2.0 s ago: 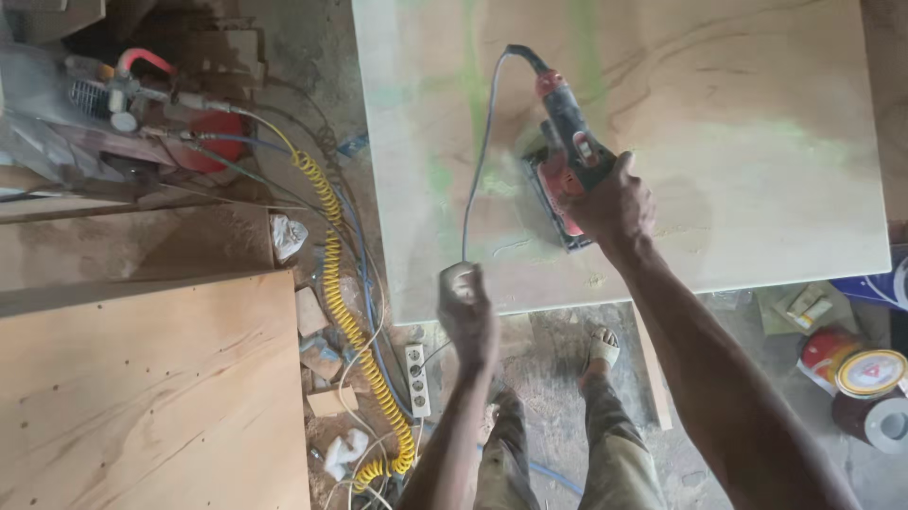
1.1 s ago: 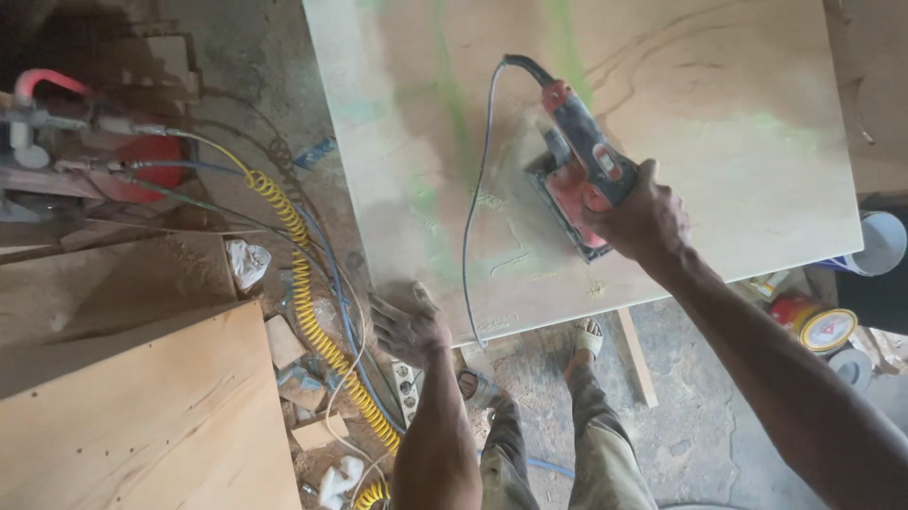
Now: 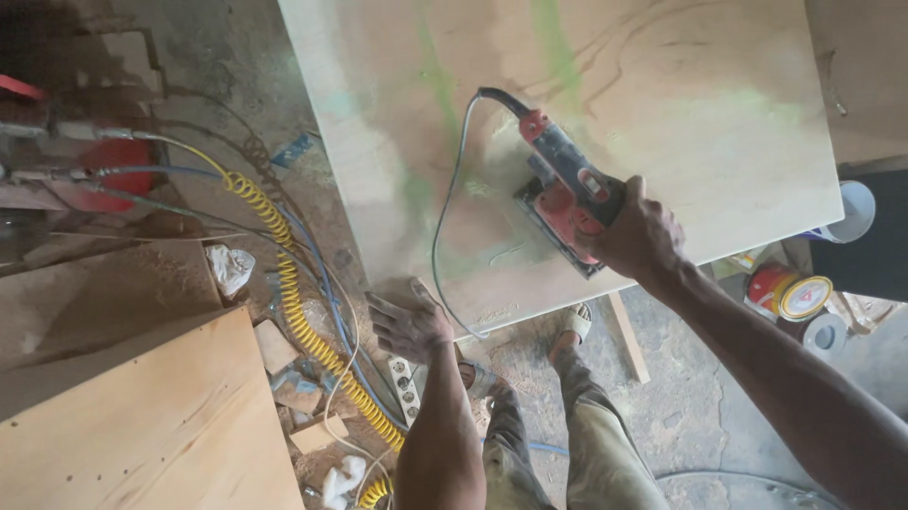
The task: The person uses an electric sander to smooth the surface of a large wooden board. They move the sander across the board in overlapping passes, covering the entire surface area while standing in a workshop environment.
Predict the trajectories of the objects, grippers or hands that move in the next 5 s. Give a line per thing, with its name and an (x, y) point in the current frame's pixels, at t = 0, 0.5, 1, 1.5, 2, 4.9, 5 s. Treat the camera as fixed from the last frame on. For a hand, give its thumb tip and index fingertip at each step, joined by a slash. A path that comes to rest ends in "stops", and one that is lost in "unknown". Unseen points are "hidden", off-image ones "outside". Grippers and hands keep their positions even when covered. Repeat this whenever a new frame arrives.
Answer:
red and black electric sander: (573, 195) (554, 175) (544, 173) (559, 186) (571, 186) (556, 194) (559, 207)
left hand: (416, 282)/(363, 296) (416, 282)/(364, 294) (417, 281)/(363, 293) (417, 281)/(364, 293) (417, 280)/(364, 294) (541, 205)/(532, 185) (556, 215)/(530, 196)
right hand: (568, 235)/(624, 199) (547, 213)/(599, 180) (542, 214)/(589, 177) (551, 228)/(604, 196) (557, 229)/(612, 199) unknown

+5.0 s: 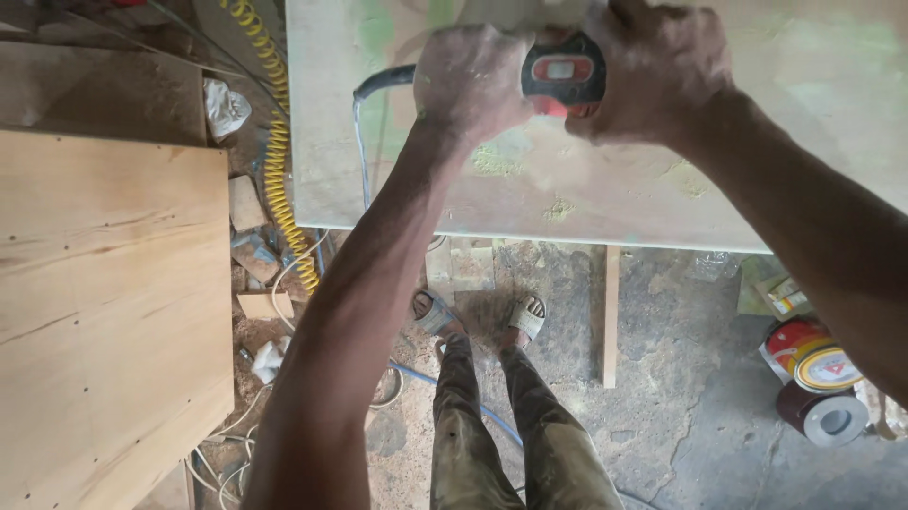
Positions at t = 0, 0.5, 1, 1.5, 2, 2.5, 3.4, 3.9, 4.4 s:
red and black electric sander: (545, 79) (500, 91) (509, 87) (536, 103) (478, 95) (426, 105) (376, 90) (361, 98) (398, 103)
left hand: (542, 99)/(516, 58) (527, 117)/(493, 59) (534, 125)/(480, 66) (549, 128)/(502, 73) (506, 127)/(451, 66) (458, 138)/(406, 73) (412, 131)/(348, 71) (373, 112)/(339, 64) (383, 101)/(377, 83)
right hand: (577, 101)/(578, 19) (529, 117)/(528, 31) (541, 119)/(539, 28) (556, 119)/(571, 45) (507, 118)/(512, 41) (452, 130)/(446, 47) (402, 122)/(400, 42) (366, 122)/(381, 34) (419, 132)/(413, 46)

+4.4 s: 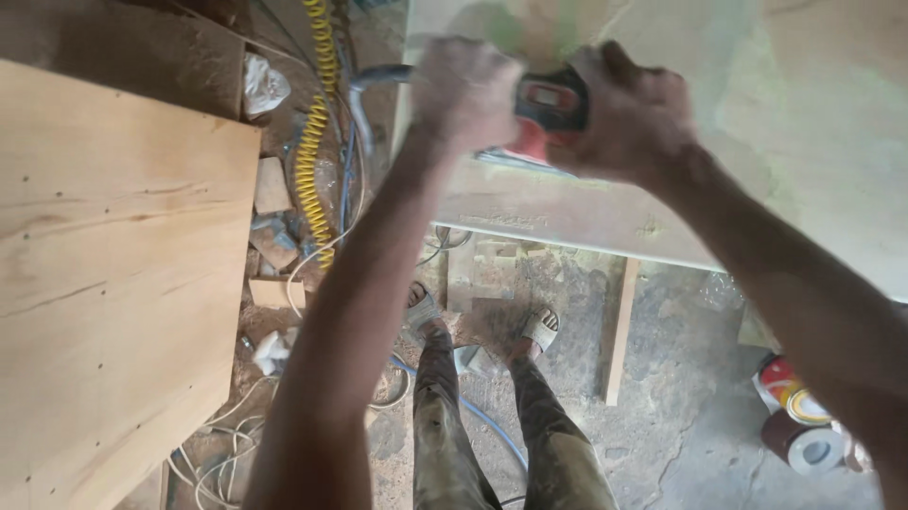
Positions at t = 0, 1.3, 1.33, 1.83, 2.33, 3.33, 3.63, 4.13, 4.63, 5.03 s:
red and black electric sander: (531, 111) (587, 110) (580, 109) (545, 122) (533, 78) (537, 78) (497, 108) (504, 104) (511, 121) (532, 111)
left hand: (508, 105)/(506, 87) (552, 88)/(558, 80) (547, 89)/(554, 77) (526, 103)/(522, 89) (520, 68)/(521, 46) (548, 38)/(534, 23) (530, 49)/(506, 55) (550, 58)/(531, 50) (568, 72)/(540, 68) (578, 67)/(561, 59)
right hand: (553, 141)/(570, 59) (609, 165)/(645, 66) (604, 164)/(635, 68) (565, 169)/(595, 83) (543, 128)/(588, 48) (529, 129)/(586, 73) (472, 169)/(532, 112) (471, 163)/(537, 125) (480, 176)/(544, 144) (493, 170)/(559, 135)

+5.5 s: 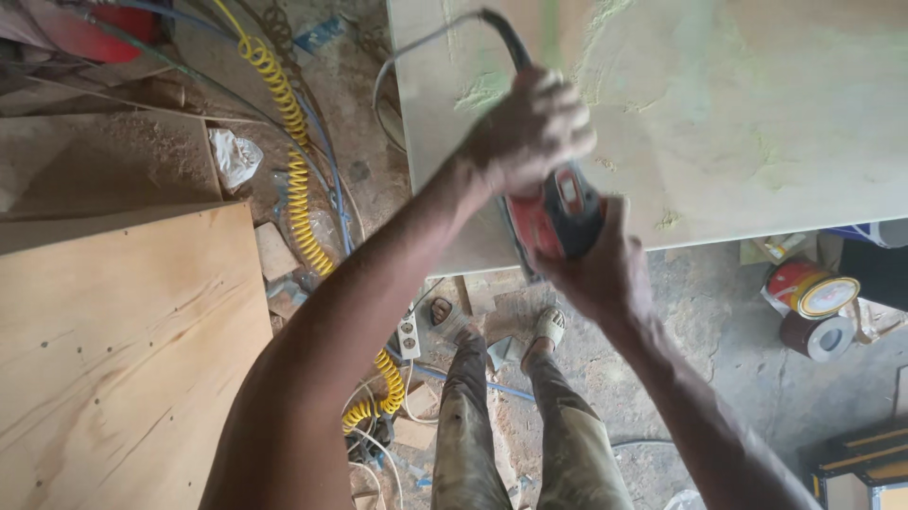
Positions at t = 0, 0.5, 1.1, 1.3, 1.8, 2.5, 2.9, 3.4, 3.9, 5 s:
red and black electric sander: (550, 191) (558, 174) (553, 204) (518, 214) (536, 238) (508, 206) (590, 99) (634, 110) (508, 140) (618, 162)
left hand: (576, 139)/(567, 137) (582, 114)/(573, 112) (573, 155)/(571, 146) (542, 170)/(536, 162) (559, 185)/(549, 172) (508, 148)/(501, 158) (562, 57)/(569, 34) (624, 114)/(603, 110) (501, 141)/(473, 139) (585, 166)/(587, 157)
right hand: (539, 255)/(589, 212) (546, 242)/(595, 191) (541, 273)/(591, 221) (513, 279)/(555, 231) (537, 296)/(579, 242) (527, 265)/(550, 201) (633, 154)/(633, 63) (648, 145)/(635, 47) (547, 129)/(501, 87) (662, 180)/(652, 128)

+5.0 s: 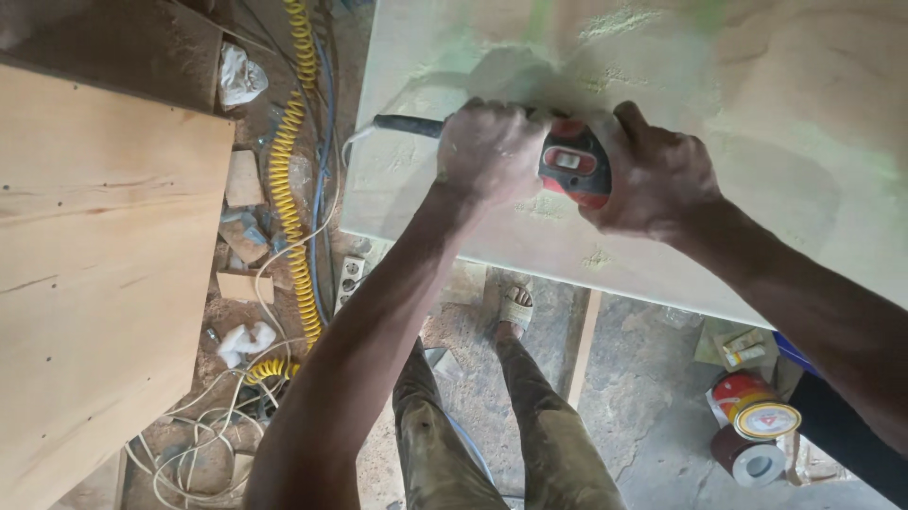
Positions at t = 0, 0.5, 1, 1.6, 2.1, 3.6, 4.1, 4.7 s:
red and black electric sander: (553, 159) (575, 174) (588, 180) (574, 166) (550, 172) outside (855, 216) (496, 150)
left hand: (524, 155)/(527, 145) (547, 178)/(550, 157) (565, 182)/(571, 159) (569, 180)/(551, 144) (533, 173)/(524, 161) outside (837, 182)/(832, 197) (497, 135)/(461, 144)
right hand: (591, 192)/(588, 127) (616, 214)/(614, 145) (628, 219)/(630, 151) (606, 212)/(621, 134) (587, 212)/(591, 151) outside (877, 246)/(906, 192) (532, 204)/(532, 112)

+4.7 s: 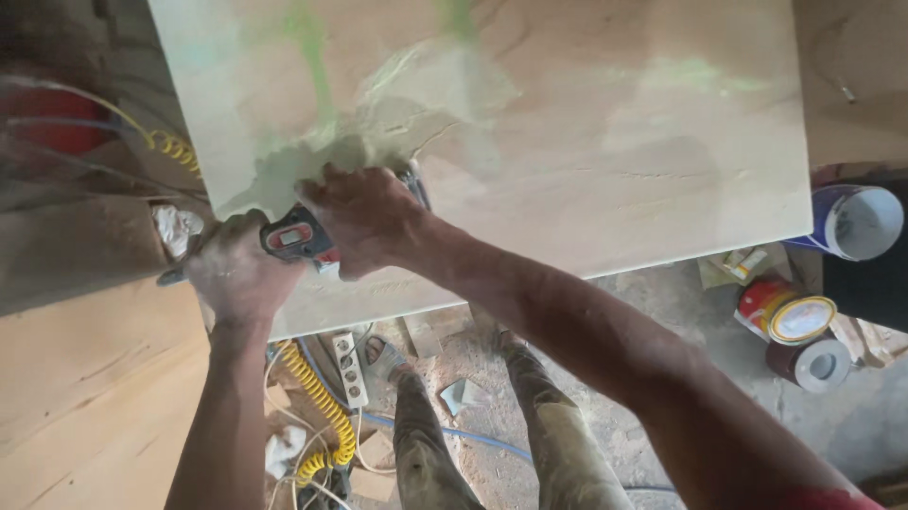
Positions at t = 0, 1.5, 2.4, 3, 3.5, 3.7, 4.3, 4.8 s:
red and black electric sander: (301, 235) (434, 219) (250, 274) (240, 162) (242, 130) (269, 141) (244, 114) (273, 154)
left hand: (305, 218)/(271, 243) (416, 229)/(412, 210) (242, 259)/(219, 242) (239, 234)/(227, 170) (285, 113)/(290, 122) (306, 136)/(301, 140) (238, 87)/(266, 79) (236, 202)/(322, 224)
right hand: (351, 266)/(310, 192) (479, 257)/(469, 188) (296, 310)/(270, 239) (235, 232)/(296, 175) (206, 217)/(260, 155) (231, 222)/(289, 168) (225, 196)/(286, 139) (199, 221)/(276, 169)

